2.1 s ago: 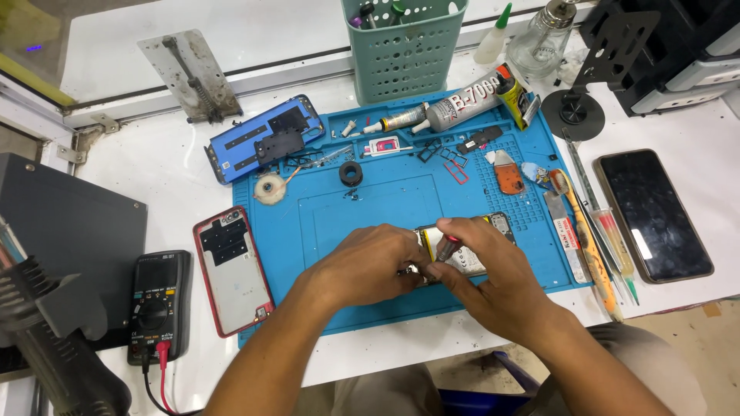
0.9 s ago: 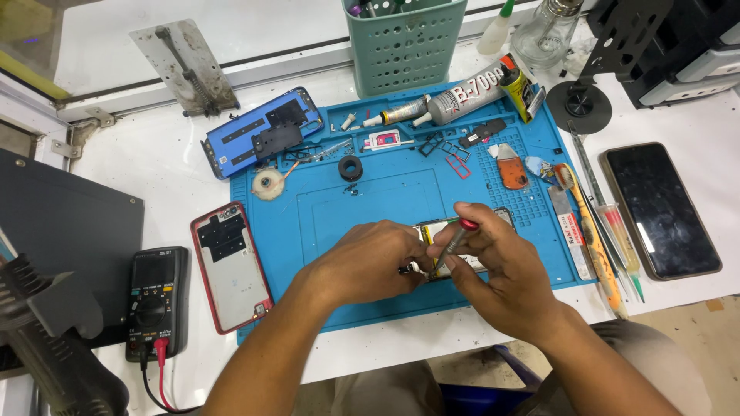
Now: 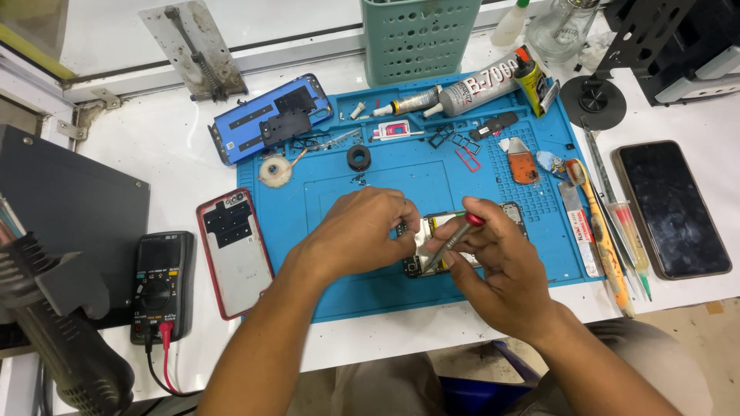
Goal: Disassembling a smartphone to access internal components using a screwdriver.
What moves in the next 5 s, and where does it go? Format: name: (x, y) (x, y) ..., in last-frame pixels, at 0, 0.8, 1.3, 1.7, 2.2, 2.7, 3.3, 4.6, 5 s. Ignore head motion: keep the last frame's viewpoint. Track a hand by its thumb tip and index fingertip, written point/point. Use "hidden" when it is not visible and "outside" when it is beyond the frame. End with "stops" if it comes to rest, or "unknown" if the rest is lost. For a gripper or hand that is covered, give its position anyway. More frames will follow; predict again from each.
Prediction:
silver screwdriver with red cap: (451, 242) (445, 246) hidden hidden hidden hidden (430, 263) hidden (435, 255)
left hand: (403, 241)/(408, 237) (389, 205)/(392, 201) (396, 186)/(399, 181) (402, 177)/(406, 169) (407, 182)/(412, 172) (413, 256)/(419, 250) (405, 275)/(400, 279) (405, 281)/(414, 278) (403, 283)/(414, 277)
right hand: (449, 261)/(466, 202) (438, 266)/(454, 213) (415, 285)/(427, 255) (412, 295)/(392, 276) (413, 275)/(423, 241) (425, 278)/(431, 246) (431, 278)/(427, 239) (422, 276)/(430, 247) (424, 276)/(439, 246)

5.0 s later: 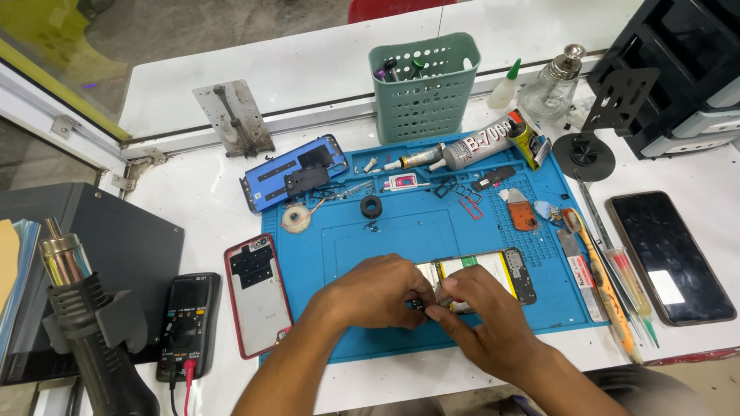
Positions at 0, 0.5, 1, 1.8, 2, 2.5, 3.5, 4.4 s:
silver screwdriver with red cap: (443, 295) (442, 296) (451, 289) (452, 287) (452, 288) (455, 285) (435, 291) hidden
left hand: (414, 322)/(424, 317) (415, 322)/(426, 317) (410, 316)/(420, 312) (412, 317)/(415, 311) (411, 318)/(417, 311) (415, 313)/(415, 310) (407, 263)/(409, 258) (414, 226)/(417, 217)
right hand: (434, 315)/(445, 286) (432, 319)/(442, 285) (445, 304)/(452, 262) (448, 305)/(460, 257) (447, 305)/(459, 257) (450, 303)/(469, 253) (426, 306)/(438, 267) (417, 316)/(420, 281)

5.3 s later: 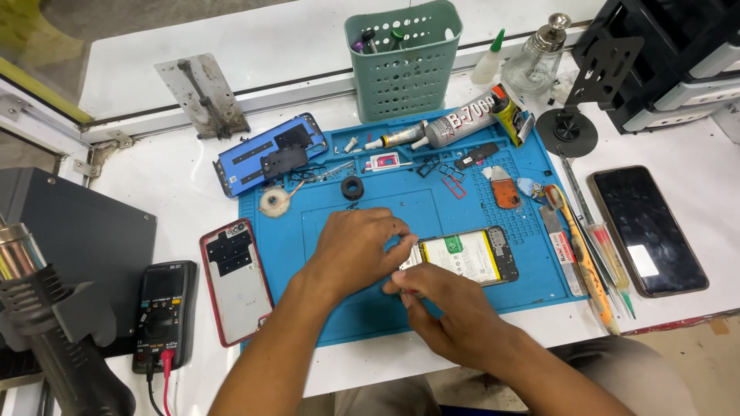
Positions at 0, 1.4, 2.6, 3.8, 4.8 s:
silver screwdriver with red cap: hidden (407, 269) (420, 261) (426, 261) (439, 241)
left hand: (408, 239)/(400, 237) (383, 286)/(399, 283) (388, 293)/(396, 290) (386, 298)/(397, 289) (388, 295)/(402, 294)
right hand: (405, 301)/(399, 276) (406, 278)/(396, 241) (409, 275)/(417, 227) (417, 279)/(434, 223) (431, 257)/(466, 191)

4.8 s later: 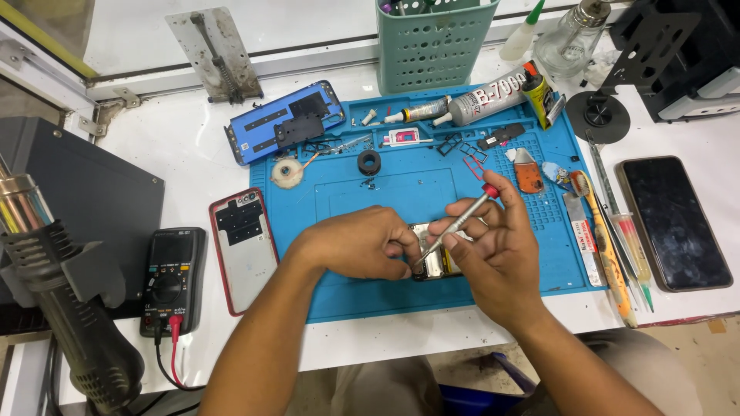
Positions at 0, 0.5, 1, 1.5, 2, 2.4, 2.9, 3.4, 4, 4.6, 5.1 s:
silver screwdriver with red cap: (458, 223) (459, 223) (448, 235) (427, 244) (430, 239) (428, 239) (439, 232) (445, 226) (449, 227) (442, 235) (444, 238)
left hand: (400, 275)/(415, 275) (409, 245)/(413, 244) (405, 225)/(411, 221) (420, 186)/(421, 179) (418, 228)/(420, 219) (409, 246)/(413, 241) (413, 247)/(417, 233) (422, 242)/(418, 244) (417, 244)/(416, 249) (415, 247)/(413, 253) (416, 253)/(410, 258)
right hand: (448, 239)/(491, 172) (450, 237)/(489, 178) (433, 249)/(456, 199) (417, 255)/(424, 228) (421, 252)/(423, 218) (421, 252)/(424, 226) (425, 246)/(439, 214) (438, 240)/(444, 201) (436, 239)/(460, 192) (439, 241)/(455, 199) (436, 246)/(455, 204)

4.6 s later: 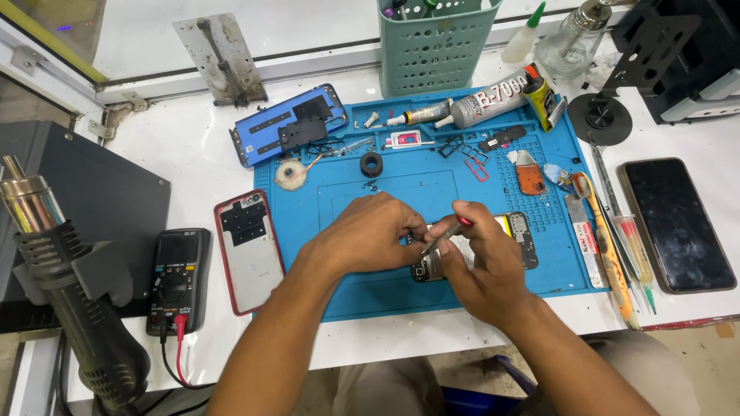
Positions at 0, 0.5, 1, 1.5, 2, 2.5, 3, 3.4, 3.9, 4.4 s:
silver screwdriver with red cap: (444, 236) (446, 238) (451, 234) (450, 238) (448, 240) (453, 233) (474, 220) stops
opened smartphone with exposed battery: (474, 246) (480, 247) (484, 248) (486, 246) (477, 251) (476, 250) (515, 245) (517, 247) (507, 247) (507, 248)
right hand: (441, 242)/(457, 200) (438, 247)/(457, 205) (441, 243)/(458, 203) (443, 245)/(456, 207) (440, 249)/(464, 204) (438, 241)/(464, 195) (458, 238)/(480, 191) (455, 238)/(477, 196) (456, 244)/(474, 205) (461, 240)/(477, 199)

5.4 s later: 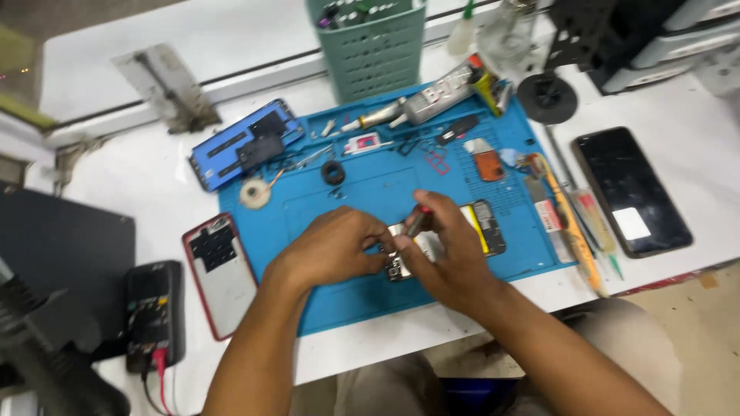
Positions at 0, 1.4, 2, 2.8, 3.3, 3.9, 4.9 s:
silver screwdriver with red cap: (415, 223) (412, 213) (414, 213) (410, 260) (411, 264) (412, 262) (419, 238)
left hand: (378, 259)/(374, 263) (365, 261)/(381, 255) (371, 248)/(373, 260) (370, 247)/(369, 263) (373, 248)/(372, 262) (367, 251)/(381, 257) (371, 218)/(384, 212)
right hand: (404, 239)/(418, 192) (410, 220)/(438, 158) (405, 218)/(434, 165) (428, 266)/(425, 262) (430, 267)/(426, 269) (431, 263)/(429, 266) (439, 248)/(435, 247)

